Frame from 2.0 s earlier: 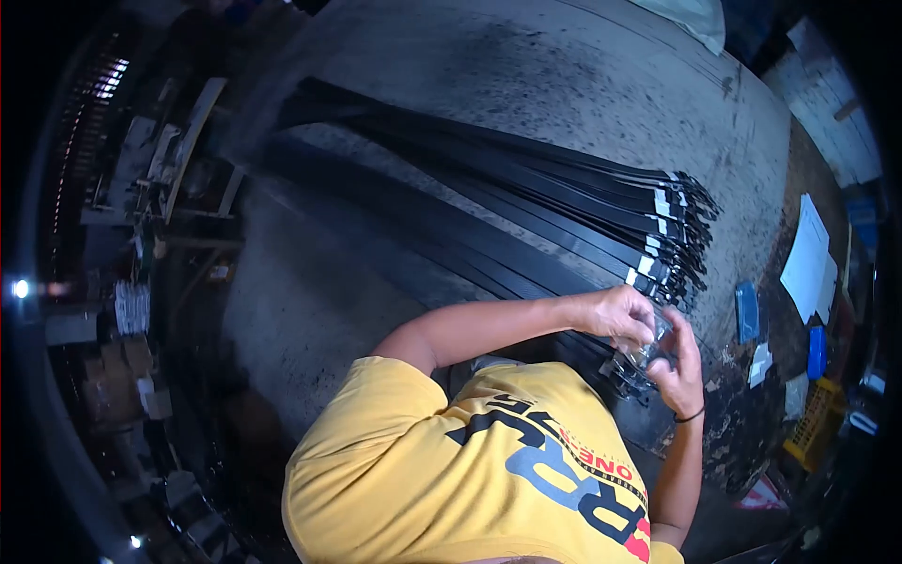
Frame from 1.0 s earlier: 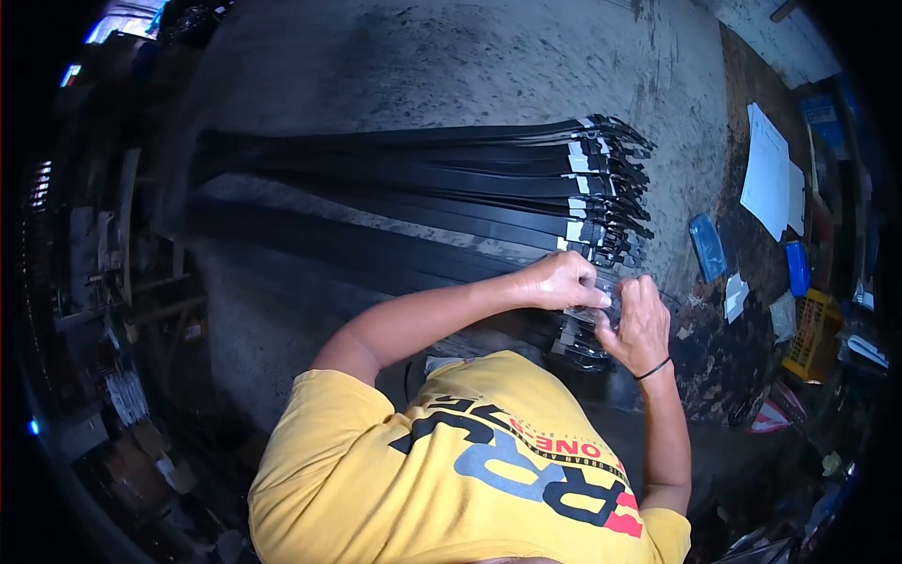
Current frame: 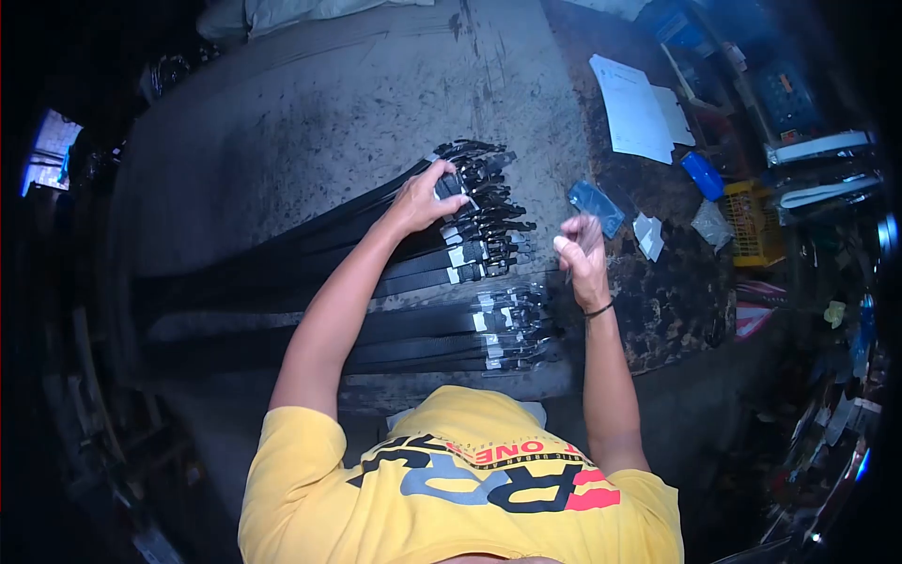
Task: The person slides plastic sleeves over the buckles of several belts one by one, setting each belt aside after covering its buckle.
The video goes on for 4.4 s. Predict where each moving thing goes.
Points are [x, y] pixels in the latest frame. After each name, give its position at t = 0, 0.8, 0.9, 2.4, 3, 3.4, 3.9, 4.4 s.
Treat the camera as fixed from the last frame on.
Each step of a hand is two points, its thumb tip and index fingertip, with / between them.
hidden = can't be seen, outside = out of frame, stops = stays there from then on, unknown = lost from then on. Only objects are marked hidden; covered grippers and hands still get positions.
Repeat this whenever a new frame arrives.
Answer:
clear plastic sleeve: [586, 234] [617, 301] [618, 309] [513, 346] [502, 353] [498, 348] [482, 350] [476, 352]
black belt with buckle: [313, 243] [265, 347] [266, 363] [274, 408] [269, 415] [270, 411] [269, 414] [276, 397]
left hand: [465, 201]/[452, 173] [434, 331]/[431, 273] [425, 355]/[428, 301] [477, 390]/[487, 314] [475, 385]/[502, 313] [459, 388]/[475, 334] [461, 381]/[473, 321] [457, 366]/[468, 334]
right hand: [560, 240]/[568, 225] [595, 316]/[629, 291] [600, 324]/[629, 296] [540, 360]/[548, 330] [532, 358]/[535, 335] [531, 350]/[532, 323] [514, 359]/[506, 337] [496, 359]/[484, 338]

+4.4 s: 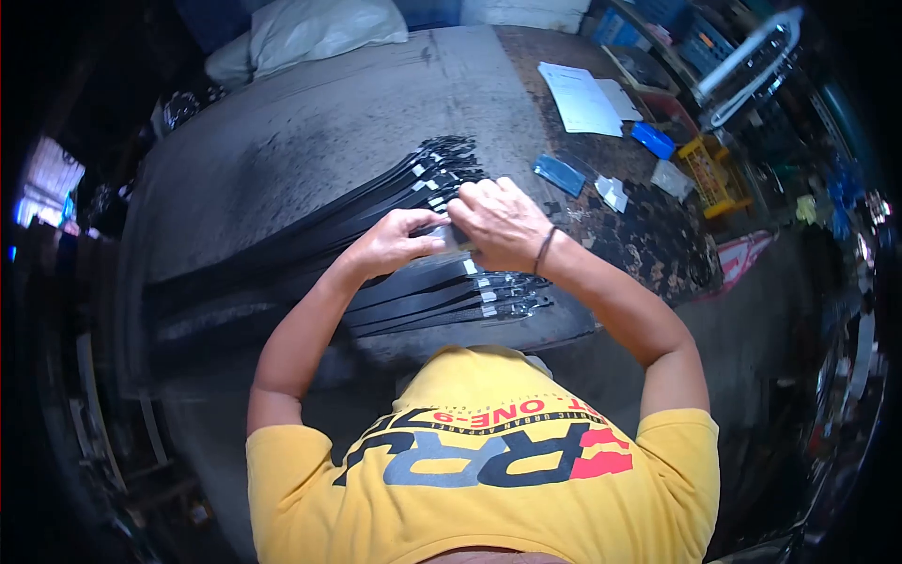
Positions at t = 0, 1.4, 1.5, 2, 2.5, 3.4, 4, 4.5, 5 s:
clear plastic sleeve: [459, 234] [578, 233] [568, 255] [505, 309] [511, 312] stops
black belt with buckle: [289, 282] [353, 298] [345, 311] [334, 333] [350, 334] [319, 347] stops
clear plastic sleeve: hidden hidden hidden hidden hidden [577, 156] [546, 170] [548, 165] [556, 180]
clear plastic sleeve: hidden hidden hidden hidden hidden [573, 159] [548, 174] [542, 174] [552, 192]
left hand: [446, 249]/[453, 230] [159, 341]/[152, 328] [136, 354]/[131, 339] [209, 381]/[195, 359] [256, 367]/[235, 353] [414, 313]/[409, 306] [554, 176]/[545, 182] stops
right hand: [478, 242]/[463, 215] [587, 241]/[558, 211] [576, 257]/[549, 231] [499, 337]/[492, 291] [514, 318]/[521, 288] [598, 165]/[592, 164] [578, 186]/[577, 190] [567, 190]/[574, 183] [566, 196]/[570, 182]

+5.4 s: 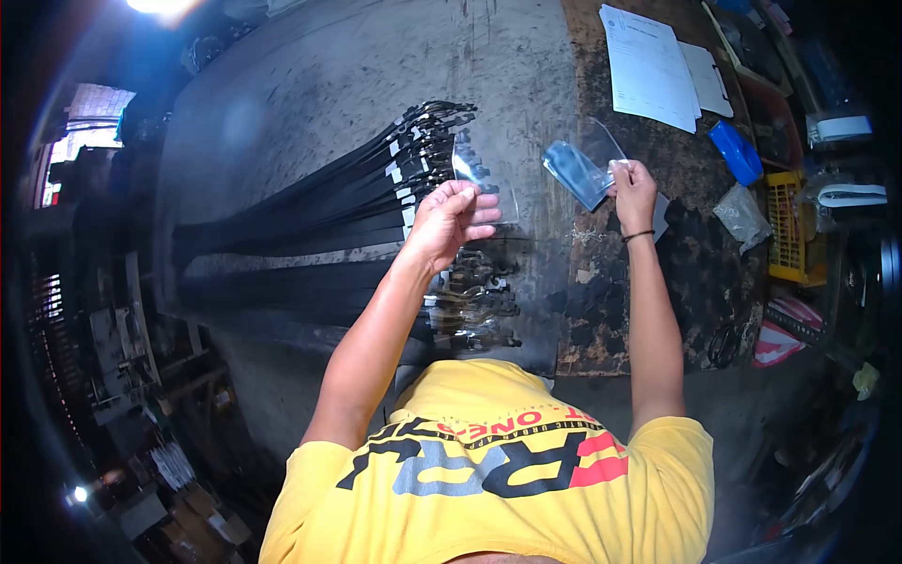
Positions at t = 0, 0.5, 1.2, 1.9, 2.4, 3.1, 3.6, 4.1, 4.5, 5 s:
clear plastic sleeve: [486, 189] [459, 246] [377, 328] [376, 331] [366, 313] [368, 273] [366, 291] [398, 289] [511, 232] [520, 207]
clear plastic sleeve: [599, 149] [620, 151] stops
black belt with buckle: hidden hidden hidden hidden hidden hidden hidden hidden [292, 228] [268, 249]
left hand: [471, 187]/[474, 191] [444, 229]/[431, 206] [354, 332]/[368, 329] [367, 319]/[369, 315] [367, 305]/[363, 305] [380, 275]/[384, 255] [370, 275]/[383, 251] [397, 291]/[410, 279] [427, 190]/[413, 159] [386, 251]/[380, 211]
right hand: [610, 164]/[611, 165] [489, 255]/[484, 240] [394, 317]/[398, 307] [389, 354]/[353, 297] [358, 342]/[350, 283] [368, 300]/[339, 266] [370, 316]/[337, 282] [419, 289]/[409, 268] [500, 238]/[516, 224] [478, 204]/[491, 198]

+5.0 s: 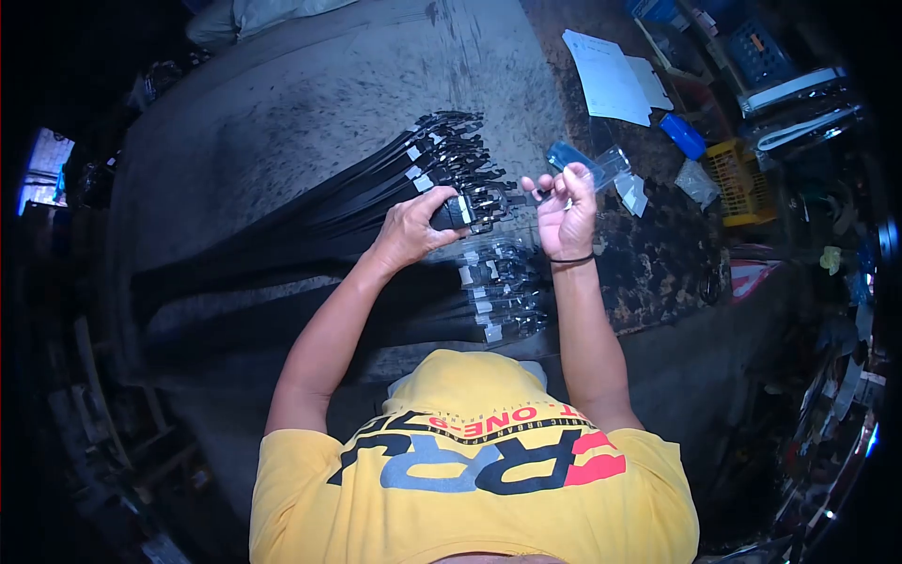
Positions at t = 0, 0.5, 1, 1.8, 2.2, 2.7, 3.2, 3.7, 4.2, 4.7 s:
clear plastic sleeve: [600, 169] [628, 186] [592, 226] [506, 261] [488, 264] [488, 262] [482, 258] [466, 259] [466, 262] [594, 238]
black belt with buckle: [293, 258] [285, 291] [264, 306] [271, 318] [265, 330] [265, 330] [270, 326] [265, 327] [269, 318] [275, 285]
left hand: [461, 232]/[454, 192] [473, 260]/[462, 218] [413, 269]/[401, 228] [445, 287]/[452, 246] [439, 291]/[453, 243] [447, 295]/[460, 234] [461, 295]/[476, 233] [439, 290]/[453, 241] [442, 283]/[439, 264] [243, 290]/[243, 273]
right hand: [565, 171]/[572, 166] [572, 213]/[593, 191] [567, 243]/[587, 216] [540, 279]/[536, 241] [530, 285]/[523, 247] [526, 280]/[524, 240] [514, 283]/[510, 248] [502, 277]/[494, 241] [482, 269]/[473, 255] [602, 260]/[587, 219]

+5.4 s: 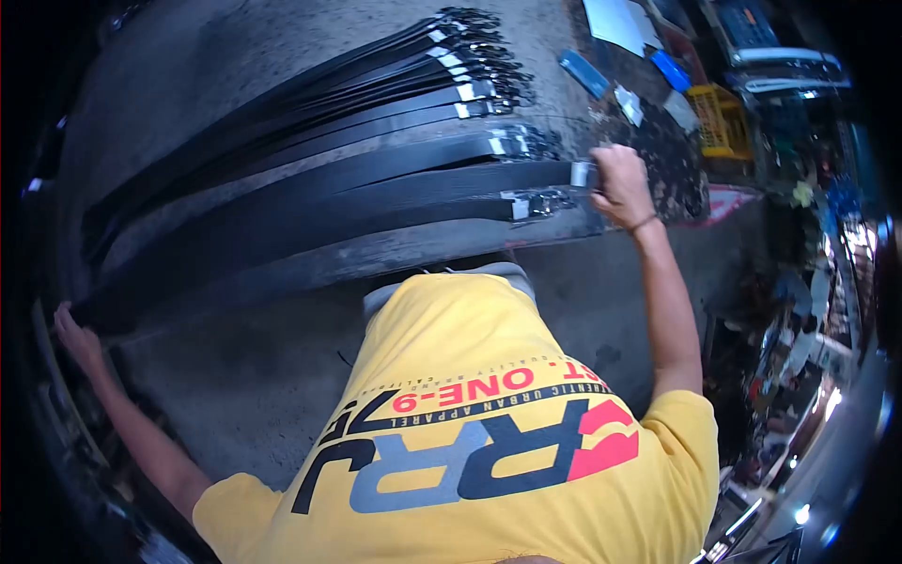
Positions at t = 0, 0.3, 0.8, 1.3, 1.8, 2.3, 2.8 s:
clear plastic sleeve: [589, 175] [529, 190] stops
clear plastic sleeve: hidden hidden hidden [631, 65] [614, 51] [620, 45] [587, 90]
left hand: [74, 322]/[62, 299] [162, 273]/[139, 256] [359, 232]/[337, 197] [494, 176]/[489, 176] [478, 204]/[472, 209] [560, 116]/[552, 109] [552, 126]/[553, 124]
right hand: [597, 186]/[594, 155] [521, 211]/[523, 157] [558, 207]/[580, 179] [638, 131]/[638, 130] [601, 66]/[618, 66] [611, 60]/[608, 64] [572, 107]/[566, 110]

